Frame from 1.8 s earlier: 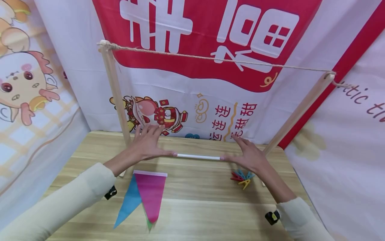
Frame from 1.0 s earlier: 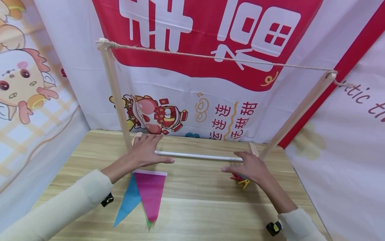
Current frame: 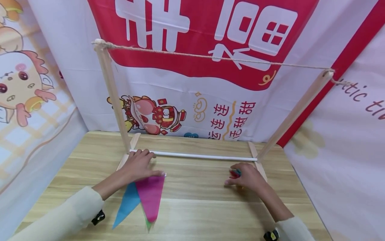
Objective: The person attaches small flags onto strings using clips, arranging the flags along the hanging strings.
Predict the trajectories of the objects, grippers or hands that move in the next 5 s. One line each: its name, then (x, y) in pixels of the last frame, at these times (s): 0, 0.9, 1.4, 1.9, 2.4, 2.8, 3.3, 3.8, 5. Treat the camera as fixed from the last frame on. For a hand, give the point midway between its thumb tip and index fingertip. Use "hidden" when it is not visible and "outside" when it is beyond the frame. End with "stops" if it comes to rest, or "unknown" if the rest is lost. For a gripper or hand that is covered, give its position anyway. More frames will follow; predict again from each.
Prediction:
pink triangular flag: (150, 191) (151, 191) (150, 190) (150, 188) (150, 186) (153, 182) (156, 179) (158, 171) (160, 146)
red clothespin: (233, 174) (234, 175) (234, 174) (234, 172) (235, 170) (237, 167) (237, 162) (234, 156) (232, 138)
left hand: (158, 165) (146, 175) (146, 173) (147, 170) (147, 168) (149, 166) (152, 165) (153, 155) (153, 130)
right hand: (225, 176) (228, 177) (227, 176) (227, 174) (226, 170) (228, 166) (227, 161) (225, 156) (222, 139)

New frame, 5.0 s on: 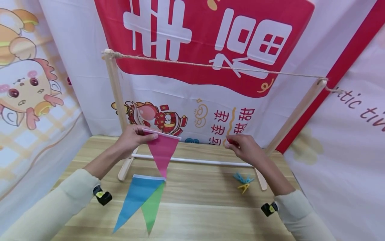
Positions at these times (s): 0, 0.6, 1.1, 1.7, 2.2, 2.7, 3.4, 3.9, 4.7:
pink triangular flag: (162, 149) (161, 134) (162, 128) (162, 121) (163, 115) (161, 107) (158, 101) (157, 97) (157, 91)
red clothespin: (232, 142) (232, 132) (233, 125) (230, 117) (229, 114) (225, 107) (218, 97) (209, 90) (197, 79)
left hand: (155, 134) (151, 120) (151, 113) (149, 106) (149, 98) (146, 89) (143, 81) (142, 77) (138, 69)
right hand: (222, 143) (222, 134) (224, 128) (221, 121) (220, 115) (215, 111) (208, 101) (200, 93) (189, 82)

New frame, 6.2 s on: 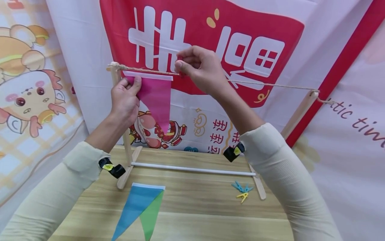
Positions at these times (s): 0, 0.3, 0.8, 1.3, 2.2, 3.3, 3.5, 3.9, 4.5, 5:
red clothespin: (180, 66) (173, 62) (165, 62) (159, 64) (151, 69) stops
left hand: (138, 74) (138, 73) (138, 73) (137, 73) (137, 72) (138, 74) (140, 76) (142, 79) (147, 86) (148, 87)
right hand: (173, 62) (169, 57) (161, 52) (155, 51) (145, 58) (152, 61) (157, 60) (166, 59) (173, 64) (172, 69)

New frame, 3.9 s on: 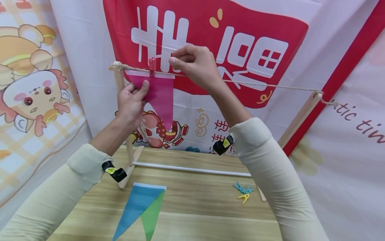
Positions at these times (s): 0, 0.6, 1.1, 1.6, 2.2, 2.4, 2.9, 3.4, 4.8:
left hand: (144, 78) (149, 86) (150, 87) (151, 90) (152, 92) (153, 93) (154, 97) (157, 104) (162, 118)
right hand: (168, 59) (175, 64) (174, 69) (176, 79) (182, 90) (186, 93) (194, 102) (203, 111) (214, 132)

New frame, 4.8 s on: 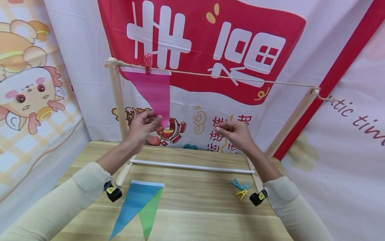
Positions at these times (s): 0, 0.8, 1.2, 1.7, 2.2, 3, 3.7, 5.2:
left hand: (159, 115) (159, 130) (160, 136) (160, 146) (157, 155) (151, 171) (148, 180) (147, 179)
right hand: (212, 129) (217, 142) (219, 149) (223, 158) (225, 164) (230, 171) (231, 177) (227, 180)

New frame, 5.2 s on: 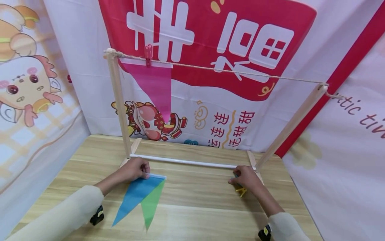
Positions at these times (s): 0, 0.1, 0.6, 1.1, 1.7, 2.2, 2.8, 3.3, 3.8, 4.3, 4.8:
blue triangular flag: (138, 192) (138, 192) (139, 190) (141, 188) (145, 184) (155, 176) (163, 166) (171, 153) (172, 149) (172, 139) (174, 130)
blue clothespin: (236, 177) (236, 177) (237, 176) (237, 178) (237, 178) (238, 178) (237, 171) (236, 159) (236, 151) (233, 143) (231, 134)
left hand: (147, 175) (147, 175) (148, 173) (147, 170) (153, 166) (161, 162) (166, 153) (169, 143) (171, 136) (171, 128) (171, 115)
right hand: (228, 177) (227, 177) (228, 176) (228, 173) (229, 172) (229, 172) (228, 163) (227, 151) (226, 144) (225, 137) (222, 129)

